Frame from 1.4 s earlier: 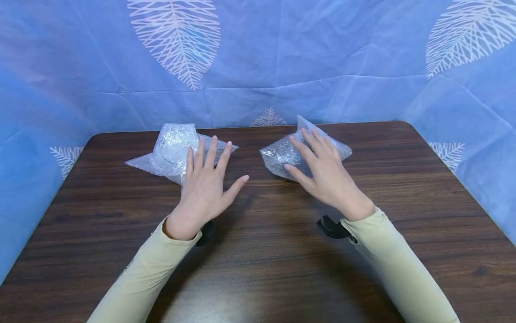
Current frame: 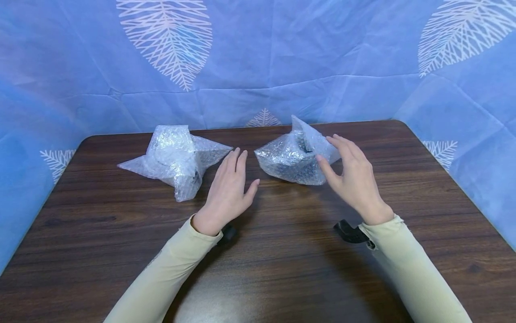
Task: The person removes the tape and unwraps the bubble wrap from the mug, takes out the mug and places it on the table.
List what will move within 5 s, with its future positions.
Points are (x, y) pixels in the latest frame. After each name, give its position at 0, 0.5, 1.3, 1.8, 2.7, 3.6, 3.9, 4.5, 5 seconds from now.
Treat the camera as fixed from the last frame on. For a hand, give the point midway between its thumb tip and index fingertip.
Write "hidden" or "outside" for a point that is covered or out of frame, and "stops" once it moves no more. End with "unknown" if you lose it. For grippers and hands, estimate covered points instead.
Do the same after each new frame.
clear bubble wrap sheet: (297, 156) (297, 156) (297, 156) (298, 155) (300, 161) (302, 179) (304, 184) (307, 193) (311, 201)
left hand: (257, 165) (263, 162) (272, 162) (273, 162) (279, 170) (285, 191) (285, 196) (286, 207) (290, 214)
right hand: (331, 148) (336, 146) (332, 147) (332, 147) (332, 152) (334, 168) (334, 173) (336, 184) (337, 192)

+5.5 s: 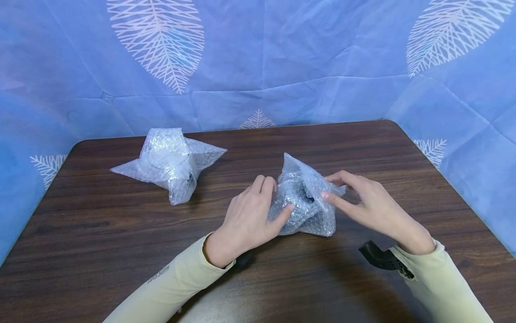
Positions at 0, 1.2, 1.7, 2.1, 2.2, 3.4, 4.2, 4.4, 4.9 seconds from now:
left hand: (289, 202) (309, 204) (307, 205) stops
right hand: (329, 190) (330, 186) (335, 188) (338, 190) (338, 190) (337, 195) (328, 180) stops

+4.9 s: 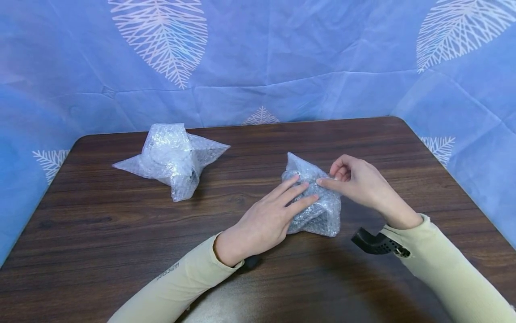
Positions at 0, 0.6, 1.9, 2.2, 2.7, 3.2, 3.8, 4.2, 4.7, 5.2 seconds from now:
clear bubble wrap sheet: (314, 197) (314, 197) (316, 197) (318, 197) (323, 198) (326, 198) (319, 195) (316, 197) (314, 200) (319, 206)
strip of clear tape: hidden hidden (333, 165) (351, 168) (370, 172) hidden hidden hidden (371, 159) (371, 159)
right hand: (331, 179) (328, 174) (341, 177) (356, 179) (374, 174) (368, 177) (334, 202) (338, 209) (344, 230) (355, 249)

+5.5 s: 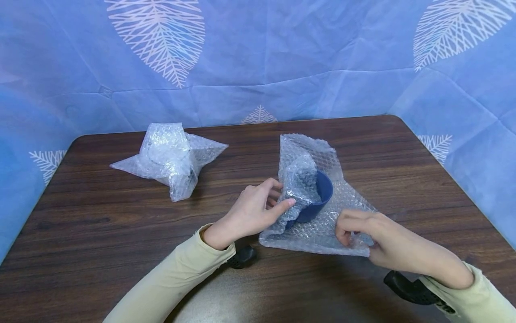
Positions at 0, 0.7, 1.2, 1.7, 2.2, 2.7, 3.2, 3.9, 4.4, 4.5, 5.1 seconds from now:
clear bubble wrap sheet: (318, 205) (318, 196) (322, 196) (330, 198) (334, 203) (336, 207) (337, 211) (333, 210) stops
blue mug: (310, 195) (310, 194) (316, 190) stops
left hand: (294, 196) (277, 193) (282, 214) (278, 200) (278, 195) (269, 213) (273, 215) (266, 201) (247, 202) (245, 203) (234, 205)
right hand: (371, 244) (376, 221) (386, 205) (395, 206) (407, 215) (417, 210) (409, 194) (355, 202) (342, 210) (340, 211) (334, 209)

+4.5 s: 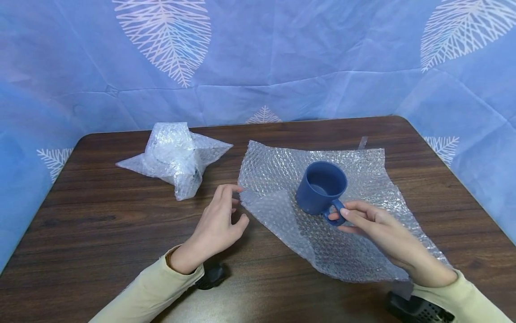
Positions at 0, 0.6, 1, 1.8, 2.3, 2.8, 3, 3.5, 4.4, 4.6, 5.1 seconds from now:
clear bubble wrap sheet: (337, 212) (337, 212) (337, 212) (344, 206) (354, 201) (360, 199) stops
blue mug: (322, 188) (322, 188) (322, 188) (330, 185) (340, 181) (346, 178) (349, 177) (351, 175) (328, 165) (318, 164) (289, 162)
left hand: (249, 203) (238, 205) (232, 209) (230, 213) (230, 213) (229, 214) (229, 214) (226, 217) (224, 217) stops
right hand: (345, 212) (339, 210) (339, 212) (351, 204) (361, 199) (367, 196) (370, 195) (372, 192) (349, 186) (340, 183) (310, 181)

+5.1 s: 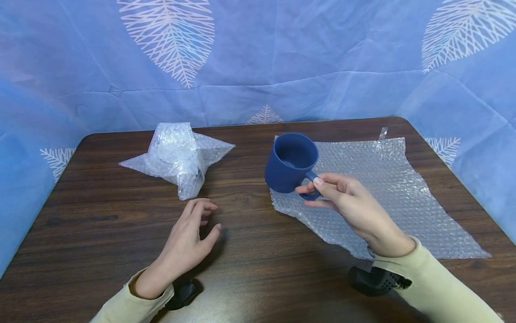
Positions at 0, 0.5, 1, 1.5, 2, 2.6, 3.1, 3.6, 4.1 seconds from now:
clear bubble wrap sheet: (364, 197) (364, 197) (364, 197) (364, 197) (367, 193) (385, 192) (400, 191) (408, 190) (407, 189)
blue mug: (292, 162) (269, 163) (251, 184) (252, 195) (266, 194) (285, 186) (299, 181) (309, 176) (308, 176)
right hand: (312, 181) (290, 186) (272, 206) (272, 216) (284, 215) (302, 207) (316, 201) (326, 196) (325, 194)

